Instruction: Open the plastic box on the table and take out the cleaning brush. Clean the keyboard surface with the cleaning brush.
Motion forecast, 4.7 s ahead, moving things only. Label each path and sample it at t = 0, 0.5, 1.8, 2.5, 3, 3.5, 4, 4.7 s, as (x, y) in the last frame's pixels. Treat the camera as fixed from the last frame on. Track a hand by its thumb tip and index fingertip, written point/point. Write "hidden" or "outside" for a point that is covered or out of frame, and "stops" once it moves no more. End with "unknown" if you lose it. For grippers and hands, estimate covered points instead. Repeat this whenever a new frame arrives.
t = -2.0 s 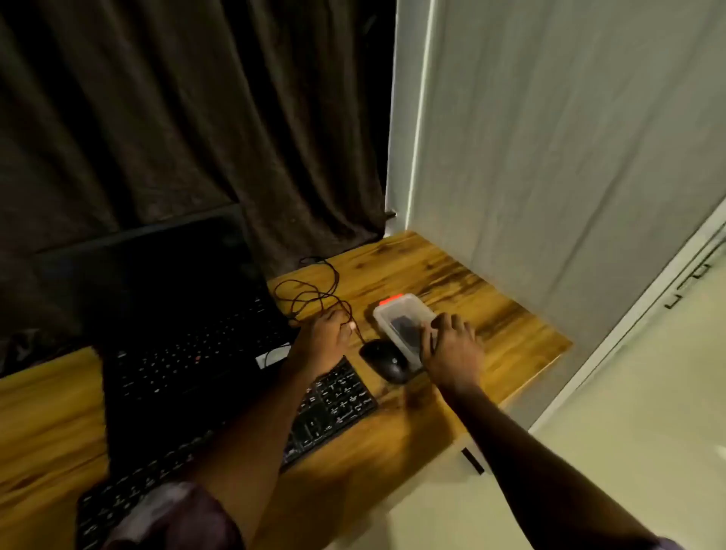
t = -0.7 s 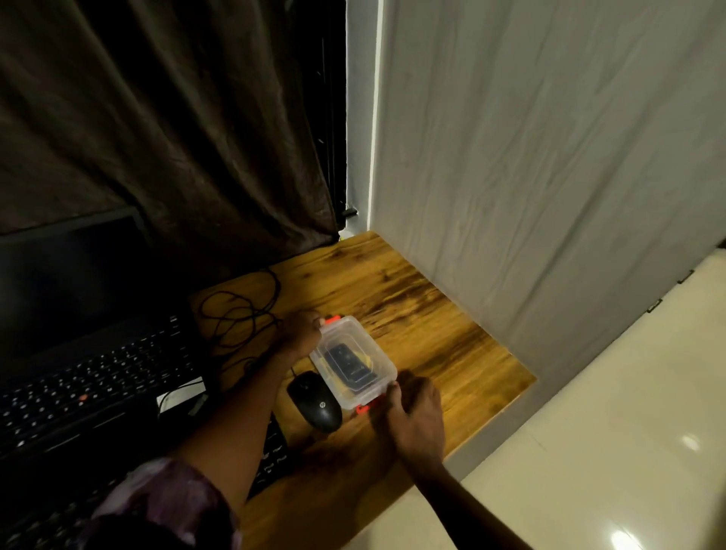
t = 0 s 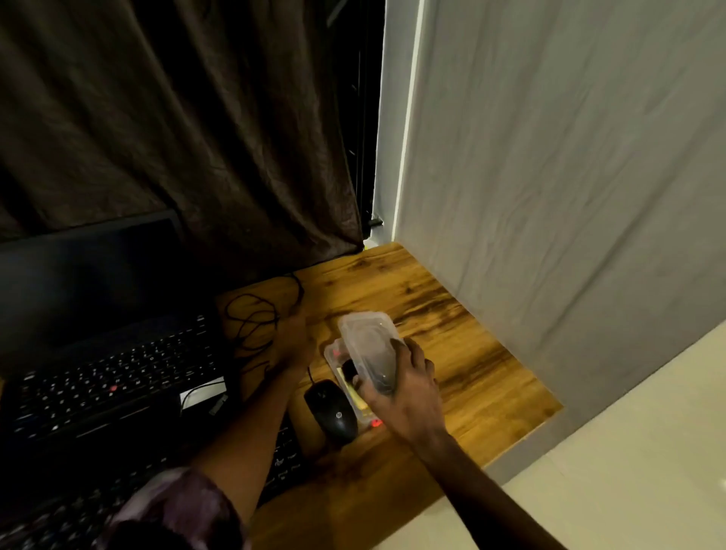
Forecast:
clear plastic box lid: (373, 349) (423, 351) (431, 356) stops
small black cleaning brush: (355, 374) (355, 374) (356, 351) (171, 443) (87, 484) (20, 499) outside outside
left hand: (305, 332)/(305, 313) (347, 349)/(348, 327) (365, 352)/(341, 329) (156, 446)/(137, 420) (59, 490)/(33, 455) outside outside outside
right hand: (357, 381)/(395, 339) (447, 344)/(423, 354) (379, 346)/(377, 337) (165, 454)/(158, 457) (72, 502)/(66, 505) outside outside outside

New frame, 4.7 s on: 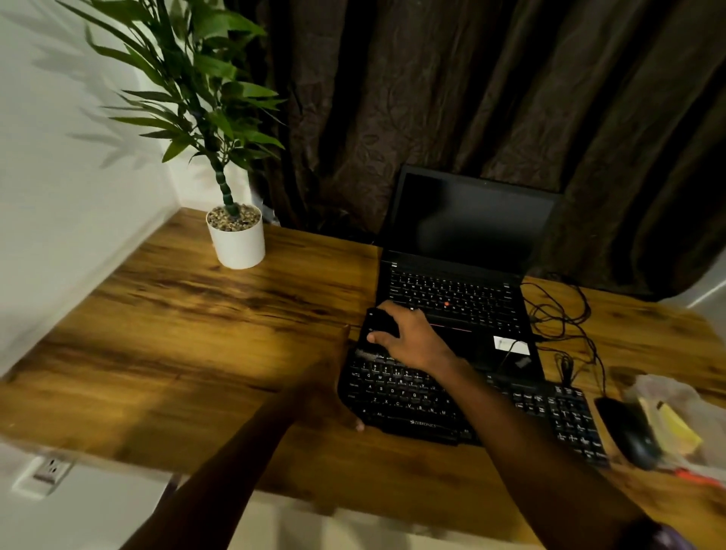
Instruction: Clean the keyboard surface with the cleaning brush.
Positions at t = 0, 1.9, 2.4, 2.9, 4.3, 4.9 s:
small black cleaning brush: (378, 332) (425, 338) (439, 340) (453, 343) (488, 349) (510, 357)
left hand: (368, 435)/(369, 356) (364, 431)/(352, 325) (365, 428)/(346, 332) (364, 436)/(352, 328) stops
right hand: (370, 336)/(369, 313) (427, 346)/(422, 330) (438, 347)/(432, 330) (450, 350)/(445, 333) (484, 356)/(482, 337) (510, 364)/(507, 344)

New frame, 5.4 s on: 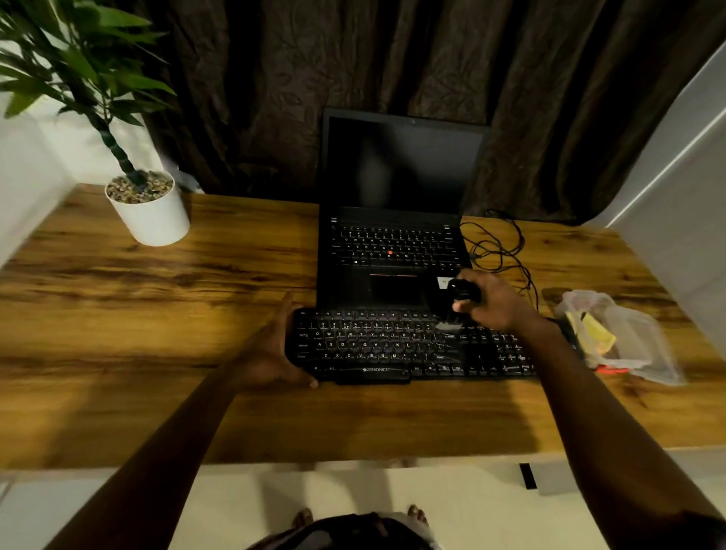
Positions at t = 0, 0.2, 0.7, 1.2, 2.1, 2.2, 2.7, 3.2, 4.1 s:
small black cleaning brush: (457, 301) (437, 304) (430, 304) (415, 304) (400, 301) (388, 301) (373, 301) (357, 303) (341, 303)
right hand: (456, 308)/(452, 290) (435, 311)/(429, 292) (427, 312)/(422, 294) (414, 313)/(407, 294) (399, 310)/(392, 293) (386, 310)/(380, 294) (370, 311)/(364, 292) (356, 311)/(351, 294) (341, 310)/(333, 293)

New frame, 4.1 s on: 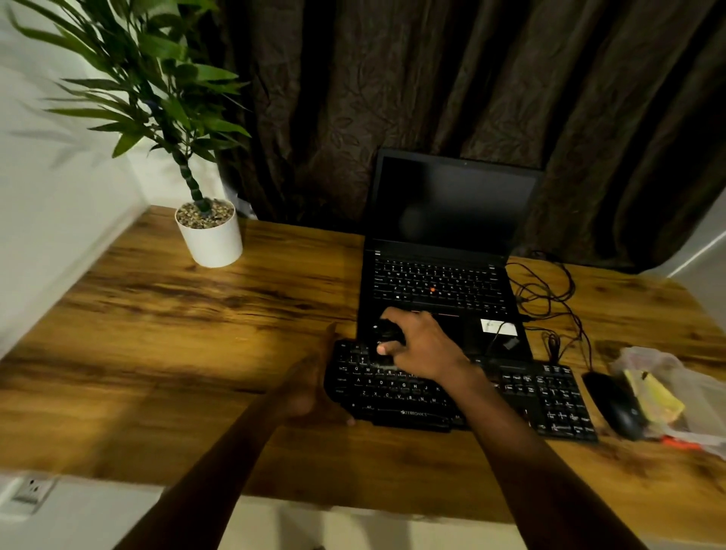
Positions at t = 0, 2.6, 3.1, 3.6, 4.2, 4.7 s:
small black cleaning brush: (385, 340) (361, 342) (369, 346) (385, 345) (399, 347) (408, 350)
right hand: (384, 348)/(378, 330) (354, 348)/(348, 323) (367, 353)/(358, 330) (383, 352)/(377, 328) (394, 355)/(386, 334) (405, 356)/(397, 334)

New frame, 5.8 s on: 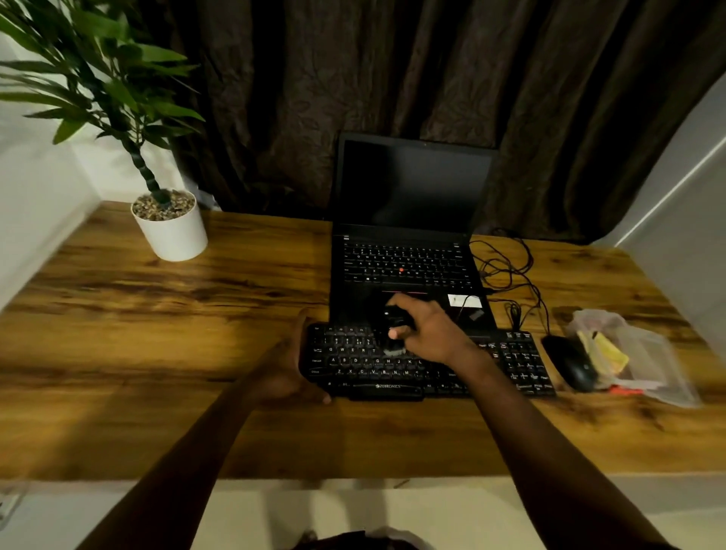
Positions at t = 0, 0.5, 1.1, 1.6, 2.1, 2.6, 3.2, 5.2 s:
small black cleaning brush: (396, 327) (415, 328) (436, 328) (456, 327) (463, 326) (464, 323) (449, 318) (366, 316)
right hand: (396, 336)/(382, 313) (414, 336)/(405, 312) (436, 335)/(430, 315) (453, 333)/(447, 308) (464, 334)/(457, 309) (462, 329)/(456, 307) (450, 325)/(443, 301) (363, 322)/(351, 299)

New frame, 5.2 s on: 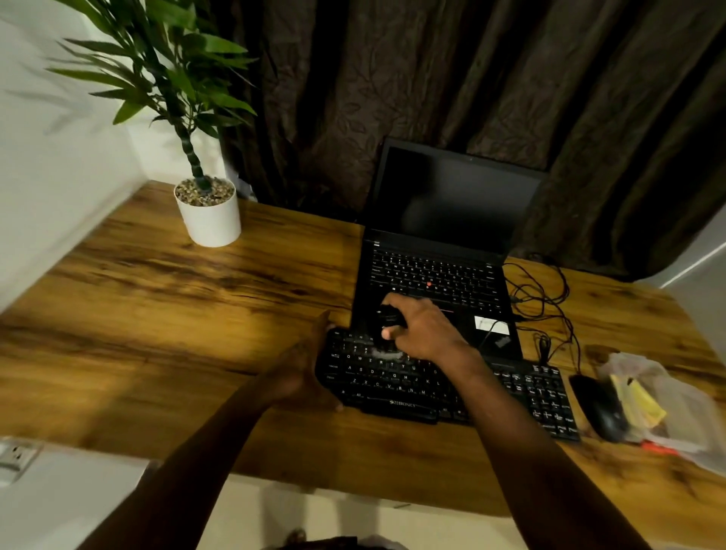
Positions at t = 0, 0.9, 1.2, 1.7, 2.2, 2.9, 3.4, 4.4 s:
small black cleaning brush: (389, 329) (346, 340) (350, 341) (357, 344) (381, 347) (394, 348) (404, 353) (436, 356)
right hand: (385, 335)/(376, 310) (344, 345)/(337, 324) (347, 349)/(336, 325) (354, 348)/(346, 327) (377, 350)/(367, 329) (392, 352)/(387, 332) (400, 355)/(394, 335) (434, 361)/(428, 338)

